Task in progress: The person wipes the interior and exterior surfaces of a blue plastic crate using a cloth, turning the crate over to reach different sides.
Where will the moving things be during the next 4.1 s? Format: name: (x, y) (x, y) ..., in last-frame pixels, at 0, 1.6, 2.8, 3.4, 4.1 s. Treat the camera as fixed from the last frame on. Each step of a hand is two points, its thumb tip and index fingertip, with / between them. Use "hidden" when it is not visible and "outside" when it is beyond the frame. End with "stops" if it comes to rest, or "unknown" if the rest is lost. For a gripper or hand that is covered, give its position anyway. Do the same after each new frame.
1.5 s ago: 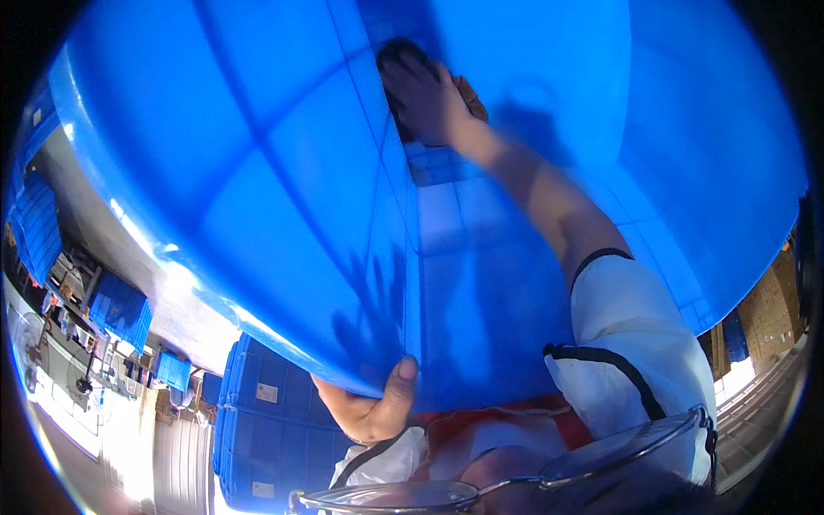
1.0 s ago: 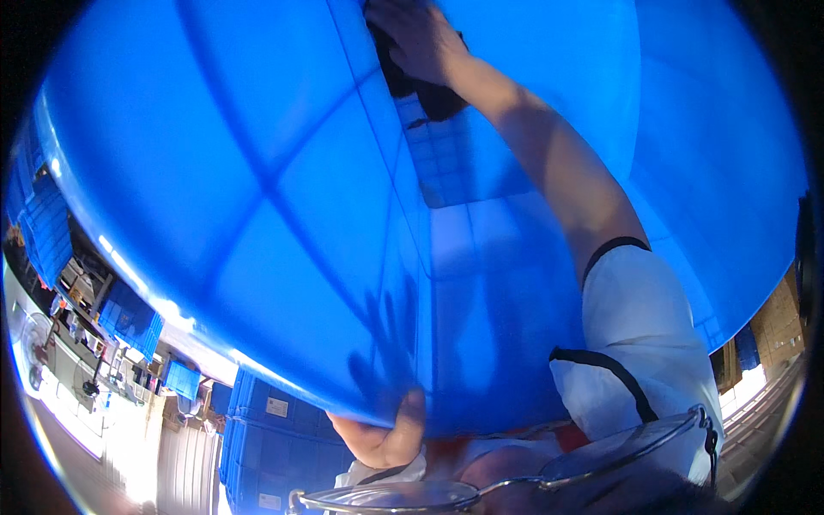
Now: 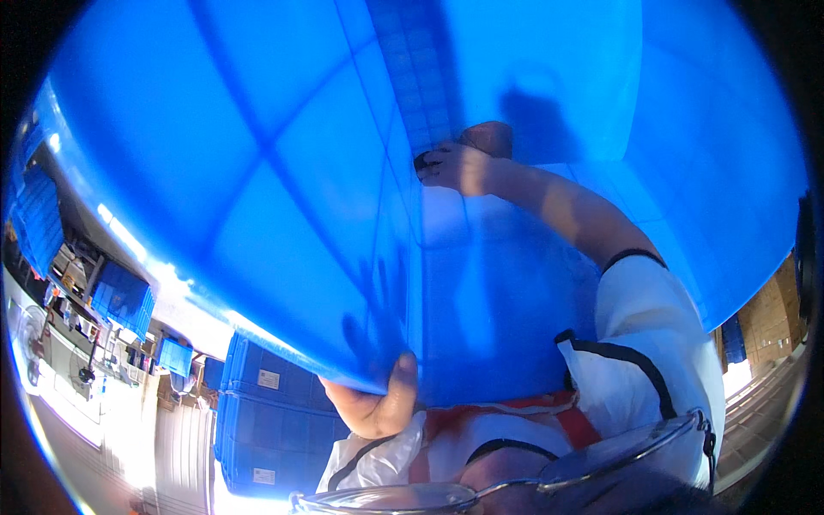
blue plastic crate: (483, 109) (474, 187) (461, 204) (467, 219) (468, 234)
brown cloth: (471, 144) (452, 138) (439, 138) (441, 139) (440, 146)
left hand: (405, 366)/(324, 319) (404, 372)/(311, 322) (404, 386)/(321, 340) (404, 400)/(326, 348) (400, 391)/(314, 345)
right hand: (445, 178)/(426, 176) (483, 176)/(465, 174) (456, 159)/(434, 159) (462, 151)/(435, 153) (445, 196)/(430, 190)

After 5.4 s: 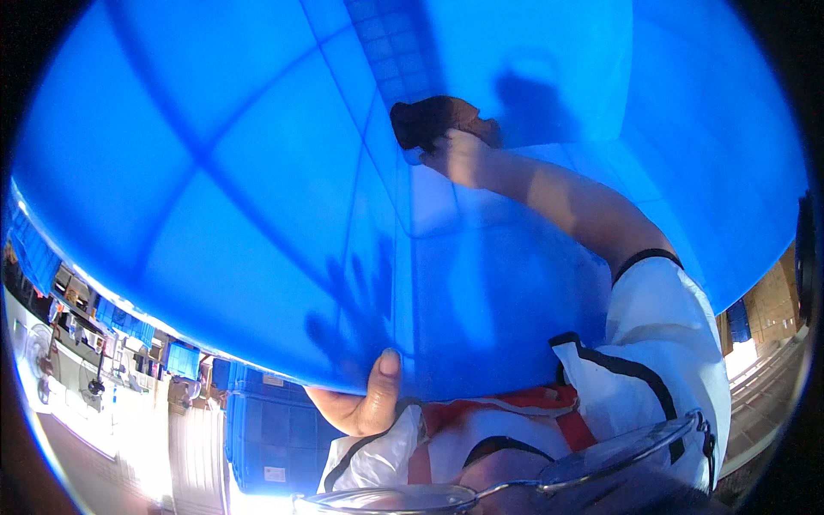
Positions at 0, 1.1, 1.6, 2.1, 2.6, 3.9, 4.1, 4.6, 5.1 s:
blue plastic crate: (457, 193) (446, 138) (438, 151) (434, 161) (461, 125) (459, 87) (472, 102) (503, 57) (479, 95)
brown cloth: (438, 122) (457, 68) (417, 120) (417, 97) (429, 98) (439, 38) (450, 71) (565, 95) (452, 71)
left hand: (392, 360)/(292, 312) (358, 362)/(262, 308) (365, 361)/(248, 304) (360, 380)/(258, 328) (371, 332)/(232, 267) (362, 327)/(235, 265) (345, 292)/(238, 274) (364, 258)/(275, 234) (366, 259)/(286, 238)
right hand: (443, 157)/(431, 147) (494, 104)/(468, 93) (432, 138)/(410, 139) (413, 135)/(385, 122) (424, 148)/(407, 143) (398, 78)/(378, 64) (431, 116)/(410, 111) (528, 107)/(518, 95) (449, 79)/(438, 69)

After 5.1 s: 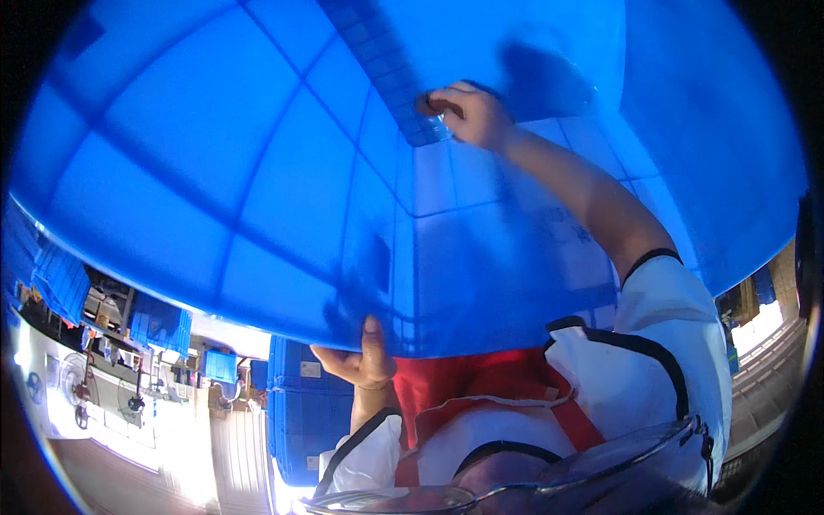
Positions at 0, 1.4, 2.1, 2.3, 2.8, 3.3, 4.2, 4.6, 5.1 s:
blue plastic crate: (463, 154) (497, 135) (470, 153) (485, 154) (460, 185) (472, 155) (486, 142) (461, 144) (451, 156)
brown cloth: (444, 104) (471, 122) (535, 121) (436, 125) (494, 117) (588, 141) (438, 112) (422, 95) (449, 120)
left hand: (370, 320)/(305, 304) (342, 290)/(307, 274) (338, 285)/(315, 271) (340, 288)/(317, 272) (338, 287)/(314, 272) (343, 286)/(322, 271) (340, 275)/(313, 263) (337, 261)/(321, 254) (352, 261)/(342, 256)
right hand: (442, 113)/(430, 102) (456, 136)/(448, 127) (543, 131)/(532, 120) (449, 127)/(435, 117) (503, 121)/(489, 110) (587, 132)/(589, 112) (437, 110)/(428, 92) (433, 106)/(419, 89) (466, 127)/(454, 112)

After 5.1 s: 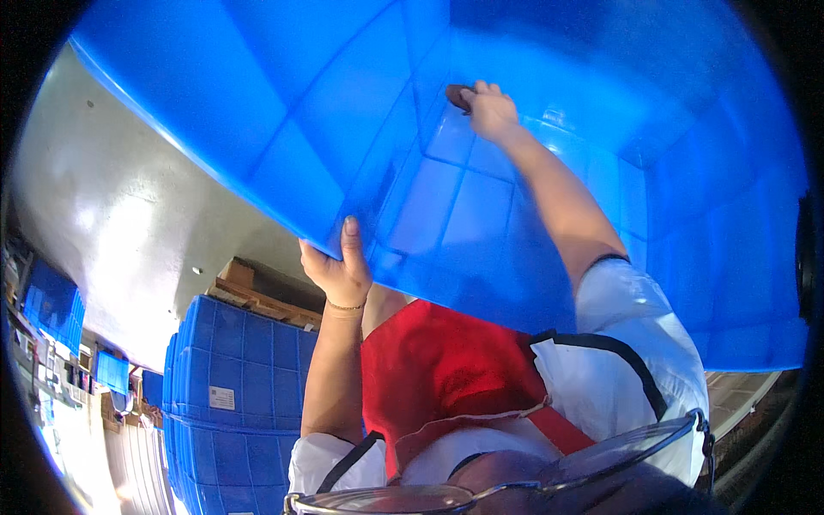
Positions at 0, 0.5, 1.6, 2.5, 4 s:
blue plastic crate: (541, 97) (529, 101) (519, 88) (553, 88) (546, 83)
brown cloth: (461, 97) (462, 108) (470, 105) (404, 309) (464, 86)
left hand: (345, 217)/(324, 212) (346, 217)/(326, 212) (351, 219)/(328, 216) (354, 236)/(323, 208) (355, 237)/(324, 207)
right hand: (479, 108)/(468, 91) (469, 113)/(463, 100) (473, 113)/(469, 107) (404, 314)/(384, 302) (477, 100)/(469, 88)

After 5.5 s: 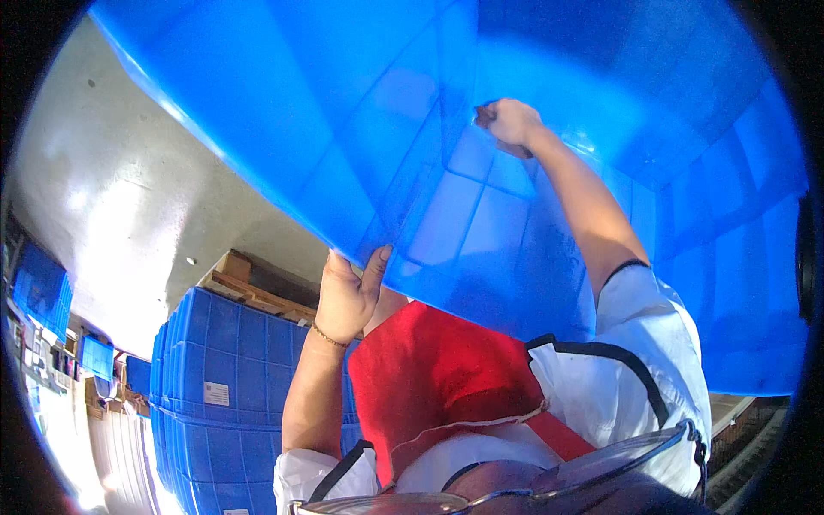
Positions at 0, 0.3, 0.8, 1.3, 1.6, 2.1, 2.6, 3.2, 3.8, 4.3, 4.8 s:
blue plastic crate: (560, 109) (561, 114) (570, 116) (584, 114) (592, 115) (553, 120) (564, 111) (559, 114) (555, 117) (555, 117) (556, 124)
brown cloth: (492, 122) (490, 120) (508, 135) (470, 239) (527, 116) (482, 94) (483, 121) (479, 109) (468, 109) (484, 107) (428, 212)
left hand: (383, 249)/(373, 229) (384, 252)/(374, 239) (382, 250)/(371, 237) (378, 242)/(360, 218) (381, 241)/(366, 222) (379, 246)/(375, 240) (382, 244)/(377, 240) (382, 241)/(378, 236) (384, 243)/(380, 241) (384, 241)/(380, 242) (377, 237)/(372, 233)
right hand: (486, 121)/(487, 118) (484, 121)/(478, 105) (492, 132)/(480, 125) (465, 249)/(453, 222) (528, 123)/(535, 104) (485, 111)/(484, 84) (484, 118)/(486, 102) (484, 104)/(484, 89) (471, 121)/(472, 99) (494, 119)/(492, 100) (425, 235)/(428, 225)

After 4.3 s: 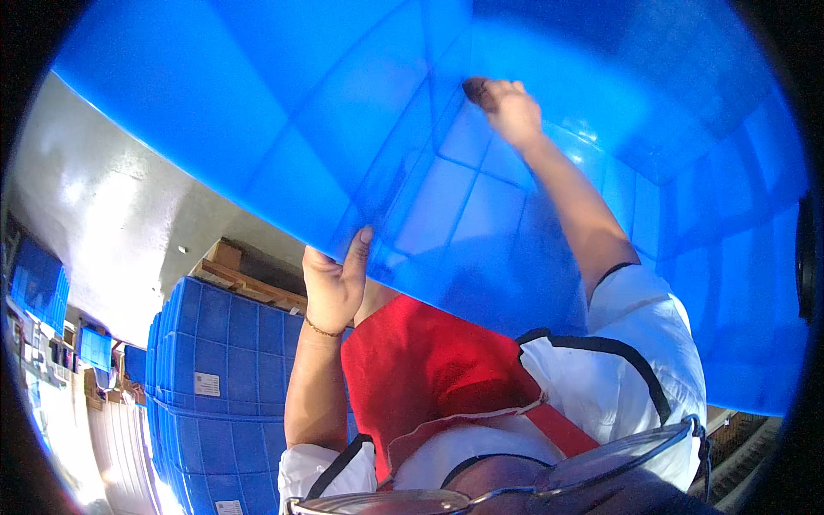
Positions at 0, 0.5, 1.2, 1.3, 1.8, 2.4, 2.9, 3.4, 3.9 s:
blue plastic crate: (554, 103) (555, 111) (665, 124) (691, 127) (658, 77) (592, 29) (556, 35) (602, 88) (609, 112)
brown cloth: (480, 93) (419, 202) (490, 406) (542, 405) outside (461, 31) hidden (440, 133) (443, 118)
left hand: (367, 233)/(363, 235) (361, 229)/(356, 225) (433, 290)/(398, 266) (476, 301)/(433, 279) (515, 346)/(503, 341) (500, 372)/(438, 360) (493, 375)/(414, 376) (496, 357)/(480, 354) (479, 349)/(470, 348)
right hand: (491, 106)/(488, 86) (415, 226)/(419, 216) (489, 418)/(486, 398) (550, 406)/(545, 385) unknown

